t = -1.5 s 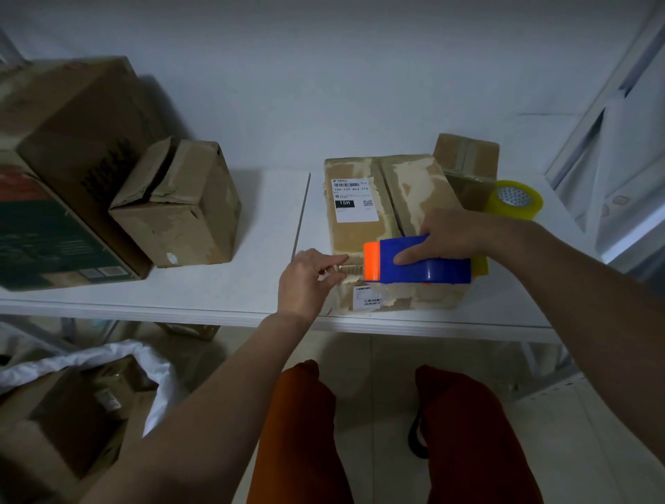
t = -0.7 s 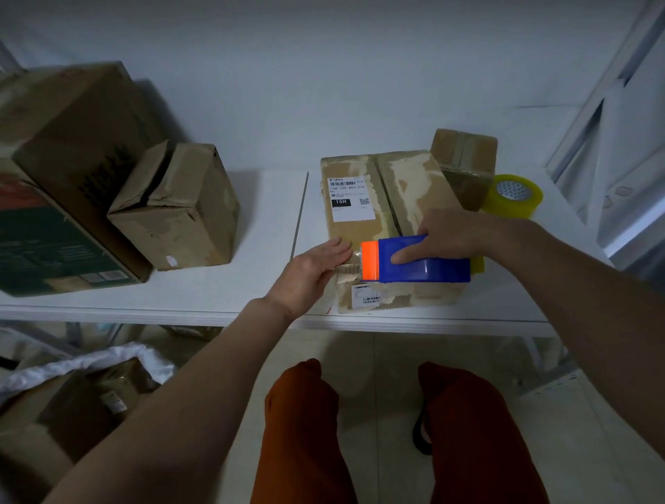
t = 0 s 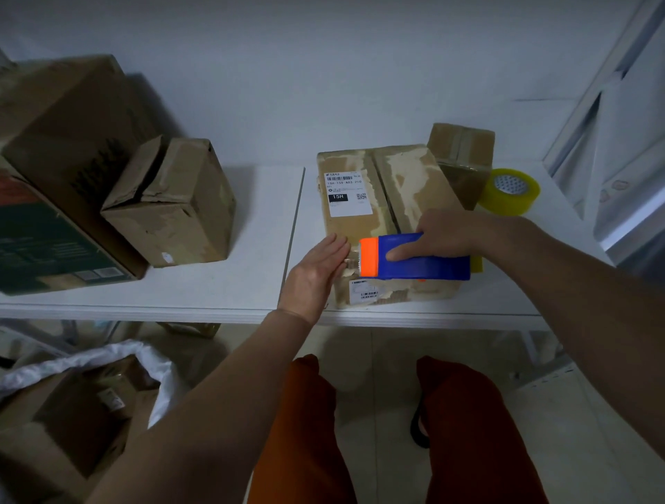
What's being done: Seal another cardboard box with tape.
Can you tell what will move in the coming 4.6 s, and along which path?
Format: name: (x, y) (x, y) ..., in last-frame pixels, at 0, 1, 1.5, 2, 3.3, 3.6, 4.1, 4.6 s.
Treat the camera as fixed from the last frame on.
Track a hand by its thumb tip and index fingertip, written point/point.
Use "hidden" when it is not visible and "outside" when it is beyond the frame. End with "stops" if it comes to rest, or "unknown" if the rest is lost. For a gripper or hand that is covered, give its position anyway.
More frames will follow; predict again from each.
blue and orange tape dispenser: (420, 259) (456, 252) (421, 253) (428, 257) (470, 261) (494, 258) (493, 257) (534, 257)
patchy cardboard box with white shipping label: (384, 216) (384, 214) (365, 215) (369, 215) (377, 214) (379, 212) (380, 212) (387, 212)
left hand: (341, 269)/(345, 246) (366, 260)/(366, 242) (353, 251)/(353, 229) (351, 254)/(350, 230) (393, 256)/(394, 238) (393, 256)/(394, 237) (414, 251)/(415, 233) (416, 250)/(417, 231)
right hand: (385, 254)/(426, 254) (419, 247)/(460, 240) (383, 246)/(429, 242) (393, 255)/(424, 242) (438, 259)/(483, 251) (457, 254)/(502, 247) (458, 252)/(501, 248) (503, 254)/(546, 253)

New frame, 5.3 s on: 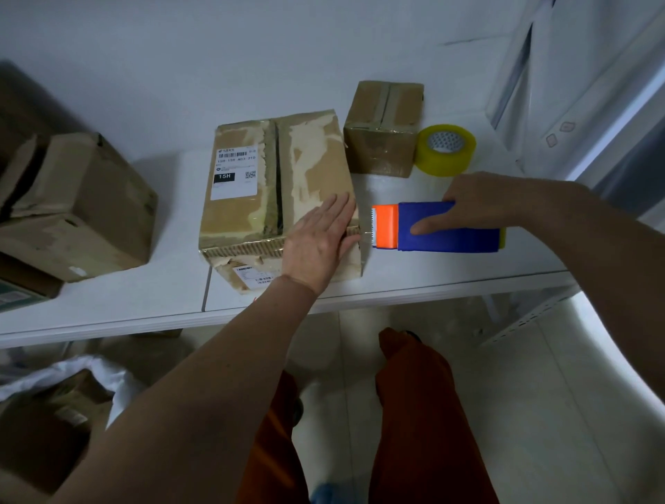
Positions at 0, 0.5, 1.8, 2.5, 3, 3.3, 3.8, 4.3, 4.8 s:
blue and orange tape dispenser: (437, 229) (449, 231) (428, 234) stops
left hand: (355, 230)/(346, 200) (354, 230)/(347, 199) (352, 229)/(345, 196) (350, 227)/(345, 196) (342, 221)/(346, 197) (350, 230)/(347, 199) (293, 237)/(277, 204) (248, 239)/(258, 219) (214, 224)/(207, 217)
right hand: (411, 229)/(459, 224) (414, 231)/(462, 220) (411, 226)/(433, 243) (353, 254)/(359, 229) (354, 211)/(354, 196) (350, 183)/(344, 173) (287, 236)/(287, 201) (328, 232)/(313, 214) (342, 201)/(349, 192)

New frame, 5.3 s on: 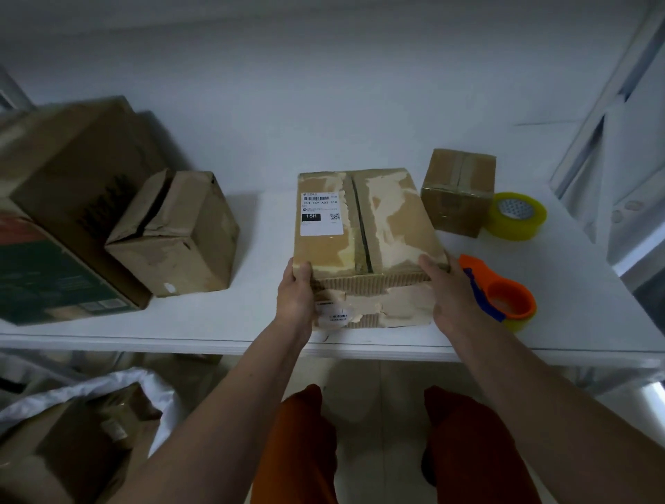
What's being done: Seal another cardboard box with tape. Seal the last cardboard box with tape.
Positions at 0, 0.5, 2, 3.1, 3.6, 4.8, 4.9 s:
patchy cardboard box with white shipping label: (367, 244) (302, 231) (300, 232) (300, 232) (304, 239) (214, 236) (214, 236)
plain worn brown cardboard box: (175, 233) (175, 233) (165, 207) (440, 180) (442, 245) (361, 270) (362, 272)
left hand: (304, 265)/(316, 259) (239, 253)/(246, 244) (102, 219)/(99, 228) (390, 192)/(378, 203) (412, 249)/(395, 248) (379, 319)/(367, 317) (356, 305)/(355, 309)
right hand: (419, 256)/(427, 246) (356, 233)/(361, 222) (175, 207)/(187, 200) (504, 168)/(509, 160) (498, 215)/(498, 212) (423, 245)/(422, 231) (421, 249)/(429, 233)

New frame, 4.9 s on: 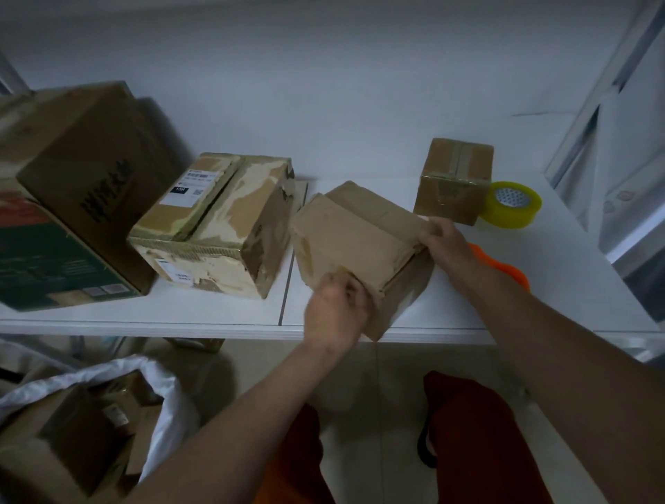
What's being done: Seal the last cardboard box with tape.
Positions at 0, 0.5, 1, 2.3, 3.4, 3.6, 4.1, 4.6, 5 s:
blue and orange tape dispenser: (500, 273) (500, 273) (500, 273) (483, 257) (454, 269) (440, 263) (413, 240) (399, 224) (400, 225)
plain worn brown cardboard box: (364, 256) (370, 257) (391, 260) (393, 257) (389, 270) stops
left hand: (359, 284)/(358, 289) (336, 226)/(321, 205) (380, 269)/(342, 229) (453, 282)/(436, 223) (397, 223)/(405, 233) (382, 245)/(385, 245) (333, 220)/(330, 225) (321, 224)/(319, 236) (318, 222)/(319, 233)
right hand: (421, 232)/(428, 218) (395, 269)/(406, 245) (448, 238)/(449, 228) (497, 263)/(500, 274) (512, 289)/(479, 279) (452, 255)/(449, 274) (410, 227)/(424, 240) (378, 202)/(399, 209) (375, 201)/(401, 207)

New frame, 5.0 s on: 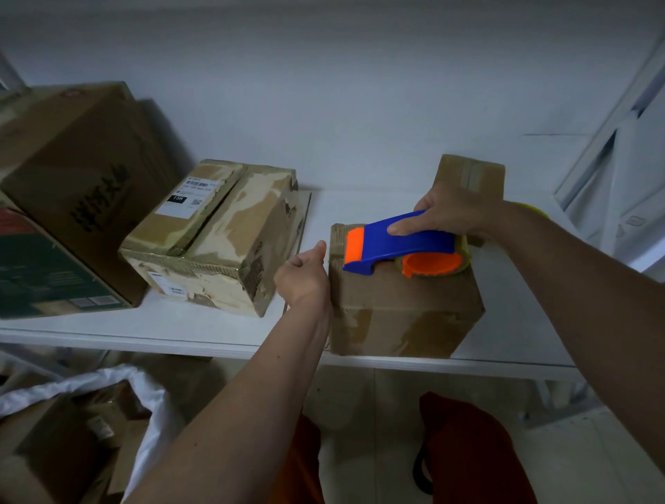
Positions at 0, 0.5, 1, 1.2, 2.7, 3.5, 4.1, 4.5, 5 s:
blue and orange tape dispenser: (406, 245) (397, 246) (398, 247) (401, 246) (475, 250) (489, 259) (492, 263) (527, 270) (491, 290)
plain worn brown cardboard box: (401, 293) (401, 293) (402, 291) (403, 291) (412, 291) (394, 283) (387, 280) (389, 276) (382, 263)
left hand: (323, 245)/(324, 258) (326, 256)/(324, 270) (319, 265)/(323, 246) (333, 269)/(337, 243) (419, 318)/(380, 243) (387, 307)/(385, 242) (464, 312)/(399, 240) (457, 306)/(395, 238) (418, 300)/(407, 240)
right hand: (387, 229)/(412, 234) (376, 229)/(404, 233) (377, 230)/(402, 231) (378, 230)/(407, 236) (443, 235)/(486, 234) (466, 253)/(489, 262) (473, 245)/(478, 264) (507, 252)/(521, 269) (469, 277)/(469, 294)

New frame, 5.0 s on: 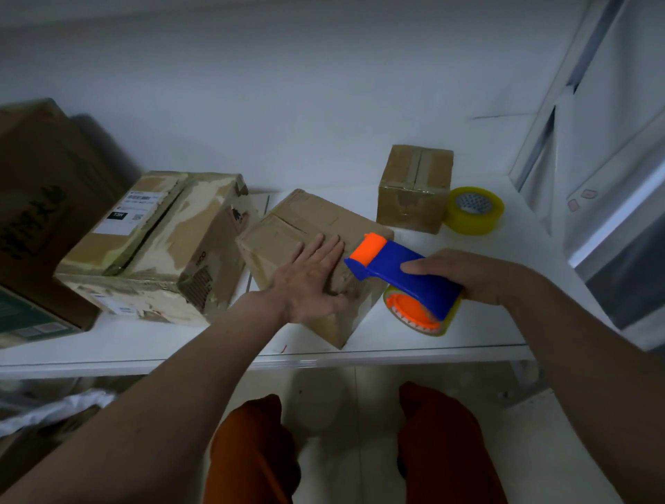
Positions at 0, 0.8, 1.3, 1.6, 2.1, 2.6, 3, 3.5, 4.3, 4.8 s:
blue and orange tape dispenser: (408, 281) (428, 298) (440, 311) (431, 306) (434, 309) (443, 287) (433, 291) stops
left hand: (353, 296)/(344, 236) (351, 284)/(345, 236) (358, 272)/(353, 238) (365, 260)/(359, 230) (366, 263)/(359, 230) (367, 272)/(360, 231) (348, 287)/(330, 236) (350, 301)/(355, 263) (314, 213)/(280, 207) (327, 235)/(308, 208)
right hand: (398, 268)/(401, 286) (418, 278)/(428, 304) (425, 291)/(439, 315) (406, 288)/(429, 302) (415, 292)/(436, 305) (424, 292)/(428, 275) (343, 288)/(338, 247) (358, 239)/(340, 220) (332, 270)/(325, 261) (334, 289)/(326, 261)

